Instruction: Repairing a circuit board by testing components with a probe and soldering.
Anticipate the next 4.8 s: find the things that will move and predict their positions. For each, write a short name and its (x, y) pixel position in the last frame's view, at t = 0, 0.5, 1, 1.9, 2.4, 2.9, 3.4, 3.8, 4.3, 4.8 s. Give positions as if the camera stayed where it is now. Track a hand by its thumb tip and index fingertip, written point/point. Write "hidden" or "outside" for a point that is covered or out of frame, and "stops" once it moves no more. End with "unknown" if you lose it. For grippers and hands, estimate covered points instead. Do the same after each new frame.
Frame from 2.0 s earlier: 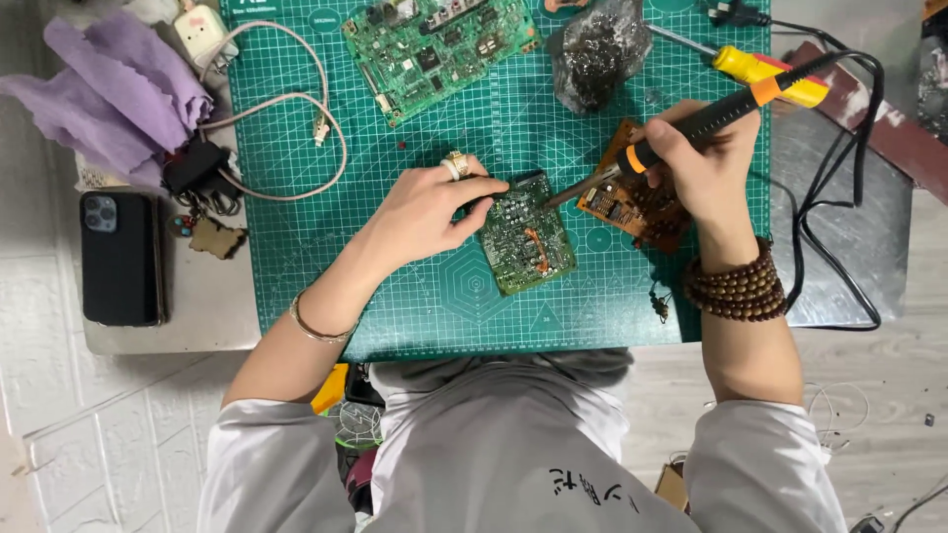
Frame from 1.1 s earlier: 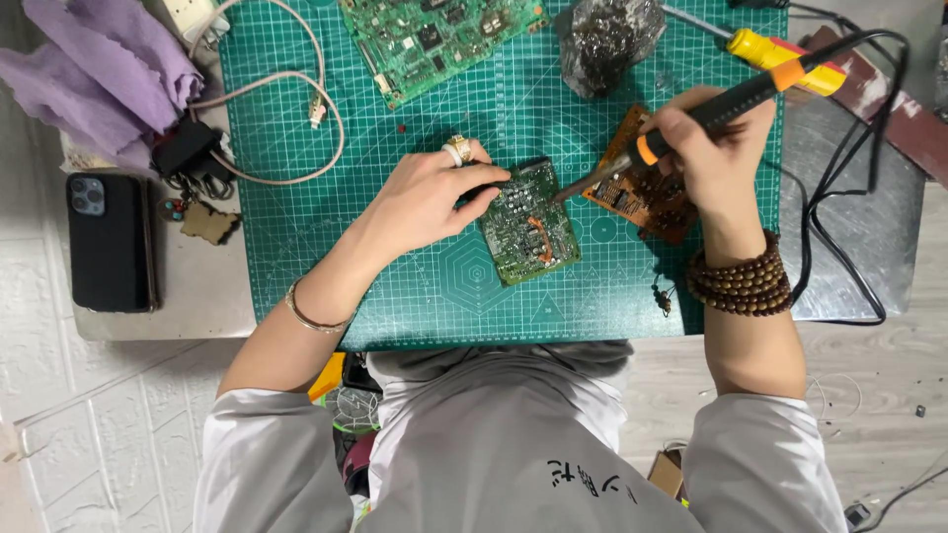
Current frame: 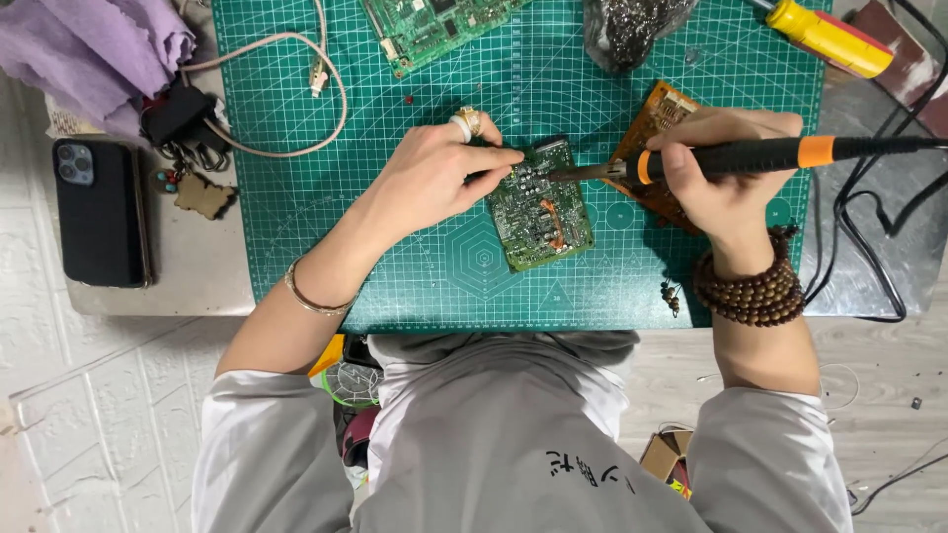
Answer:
black and orange soldering iron: (693, 161) (692, 157) (705, 140) (698, 150) (722, 130) (714, 136) (715, 137) (733, 136) (711, 136) (717, 129)
small green circuit board with orange wire: (539, 206) (539, 206) (539, 206) (539, 206) (539, 206) (539, 206) (539, 206) (525, 197) (515, 162) (516, 161)
black tweezers: (480, 175) (479, 173) (479, 171) (479, 170) (480, 169) (479, 169) (480, 168) (479, 146) (461, 115) (463, 113)
left hand: (501, 168)/(515, 161) (499, 166)/(514, 156) (500, 166)/(514, 154) (501, 166)/(515, 154) (502, 167)/(515, 153) (502, 167)/(515, 153) (501, 167)/(516, 152) (495, 145)/(503, 131) (475, 113)/(480, 97) (476, 112)/(480, 96)
right hand: (663, 144)/(667, 142) (661, 144)/(663, 142) (685, 125)/(681, 127) (669, 138)/(669, 137) (701, 112)/(698, 115) (695, 118)/(690, 123) (695, 119)/(692, 121) (723, 109)/(756, 76) (696, 117)/(690, 130) (701, 105)/(700, 112)

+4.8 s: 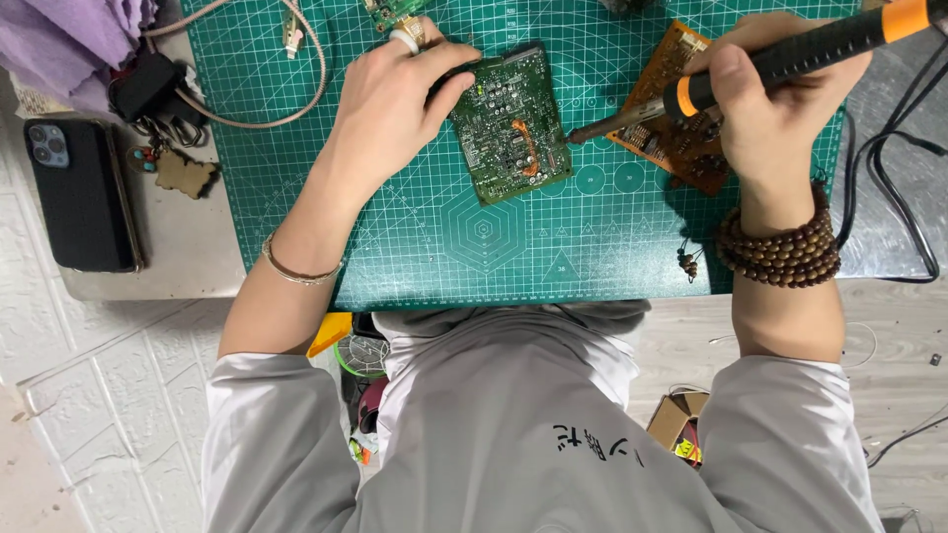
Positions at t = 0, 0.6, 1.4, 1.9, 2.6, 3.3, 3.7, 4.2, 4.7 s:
black and orange soldering iron: (736, 78) (754, 76) (720, 67) (705, 59) (711, 47) (741, 32) (715, 34) (731, 26) (735, 19)
right hand: (718, 51)/(717, 59) (743, 48)/(750, 47) (698, 54)/(696, 45) (674, 47)/(682, 36) (686, 35)/(689, 22) (735, 14)/outside (696, 17)/(702, 12) (720, 0)/(738, 3) outside

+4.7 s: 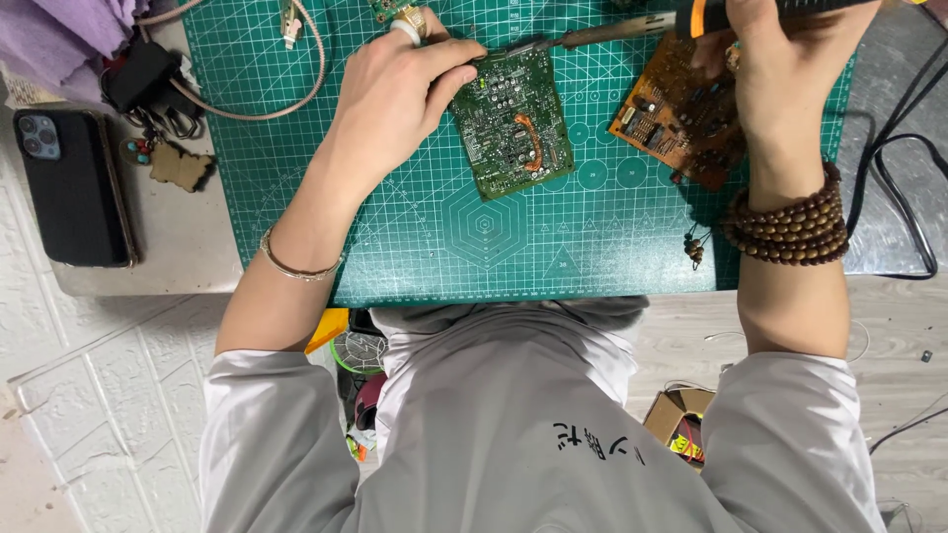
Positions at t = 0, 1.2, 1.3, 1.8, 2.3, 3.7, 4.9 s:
black and orange soldering iron: (741, 10) (731, 8) (719, 11) (712, 8) (726, 6) (731, 5) (707, 15)

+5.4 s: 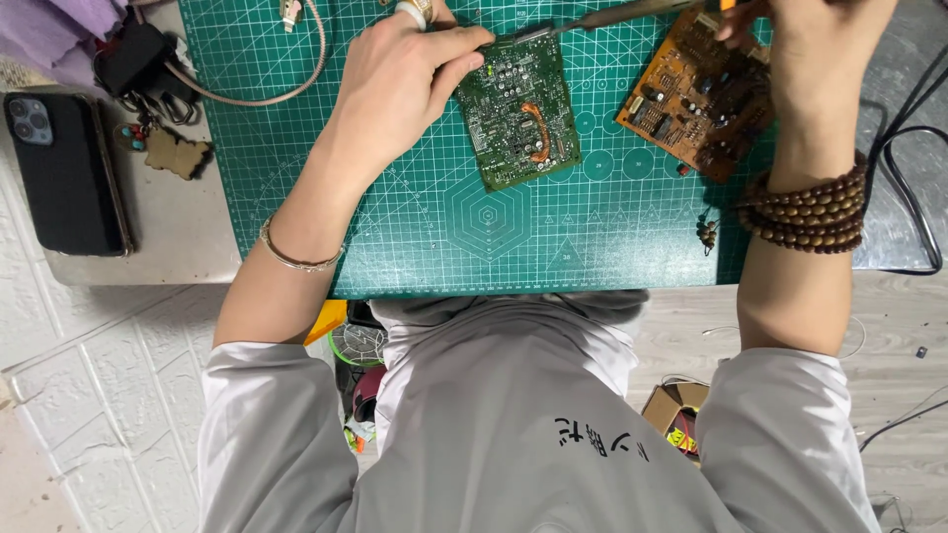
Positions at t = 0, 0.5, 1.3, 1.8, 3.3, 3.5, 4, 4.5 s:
black and orange soldering iron: (726, 3) (731, 5) (731, 4) (742, 4) (723, 21) (715, 20) (704, 25) (708, 27)
black tweezers: (458, 58) (458, 60) (460, 65) (456, 61) (455, 85) stops
left hand: (475, 54)/(486, 34) (474, 55)/(486, 37) (480, 62)/(489, 44) (473, 60)/(481, 39) (472, 78)/(463, 73) (476, 79)/(468, 71) (480, 83)/(472, 74) (487, 83)/(476, 72)
right hand: outside outside outside outside outside outside (703, 8)/outside outside

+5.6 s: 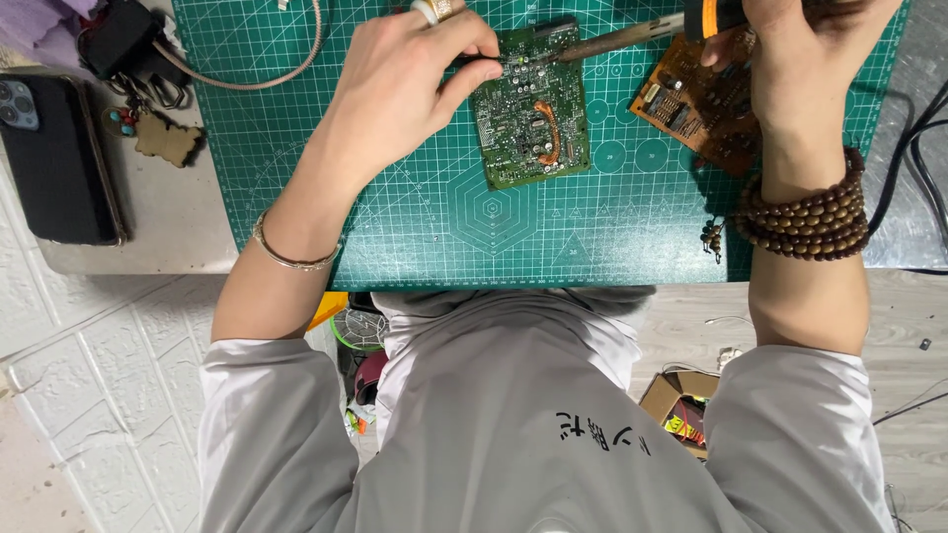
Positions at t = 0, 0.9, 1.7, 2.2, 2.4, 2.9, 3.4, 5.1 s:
black and orange soldering iron: (733, 12) (733, 16) (730, 19) (750, 14) (759, 13) (747, 20) (750, 22) hidden
black tweezers: (470, 61) (450, 84) (444, 89) (448, 88) (451, 85) (460, 101) (493, 98) (517, 104)
left hand: (494, 65)/(483, 55) (467, 95)/(459, 77) (459, 102)/(454, 83) (466, 96)/(458, 83) (467, 93)/(460, 78) (481, 112)/(474, 99) (514, 105)/(505, 93) (532, 130)/(521, 95)

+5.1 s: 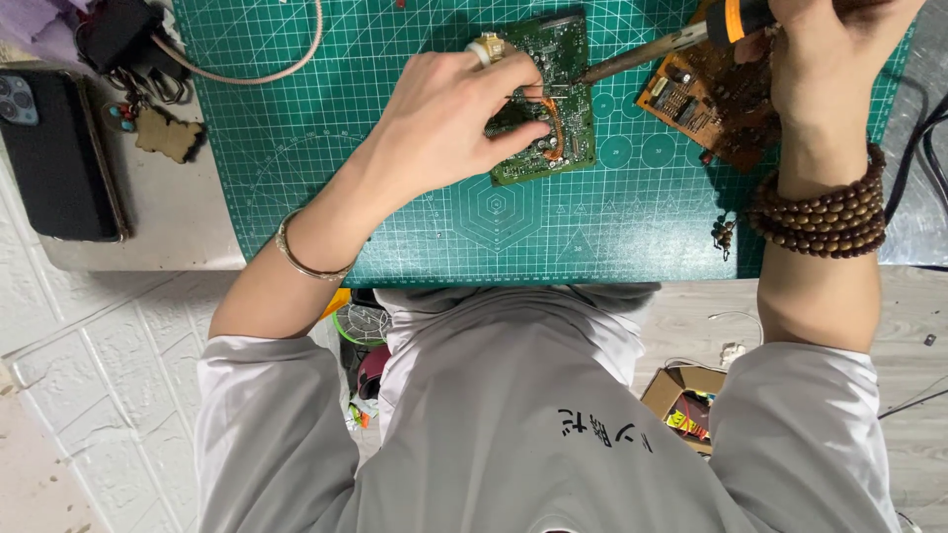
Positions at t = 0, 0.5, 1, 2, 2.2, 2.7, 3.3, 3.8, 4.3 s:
black and orange soldering iron: hidden (760, 11) (761, 12) outside outside outside outside hidden hidden
black tweezers: (521, 98) (526, 96) (506, 92) (467, 60) (444, 66) (451, 85) (464, 68) (457, 79) (464, 75)
left hand: (537, 124)/(526, 88) (535, 110)/(528, 95) (509, 105)/(506, 97) (486, 60)/(503, 23) (447, 64)/(468, 43) (442, 84)/(461, 70) (465, 67)/(483, 54) (467, 73)/(487, 59) (484, 70)/(501, 53)

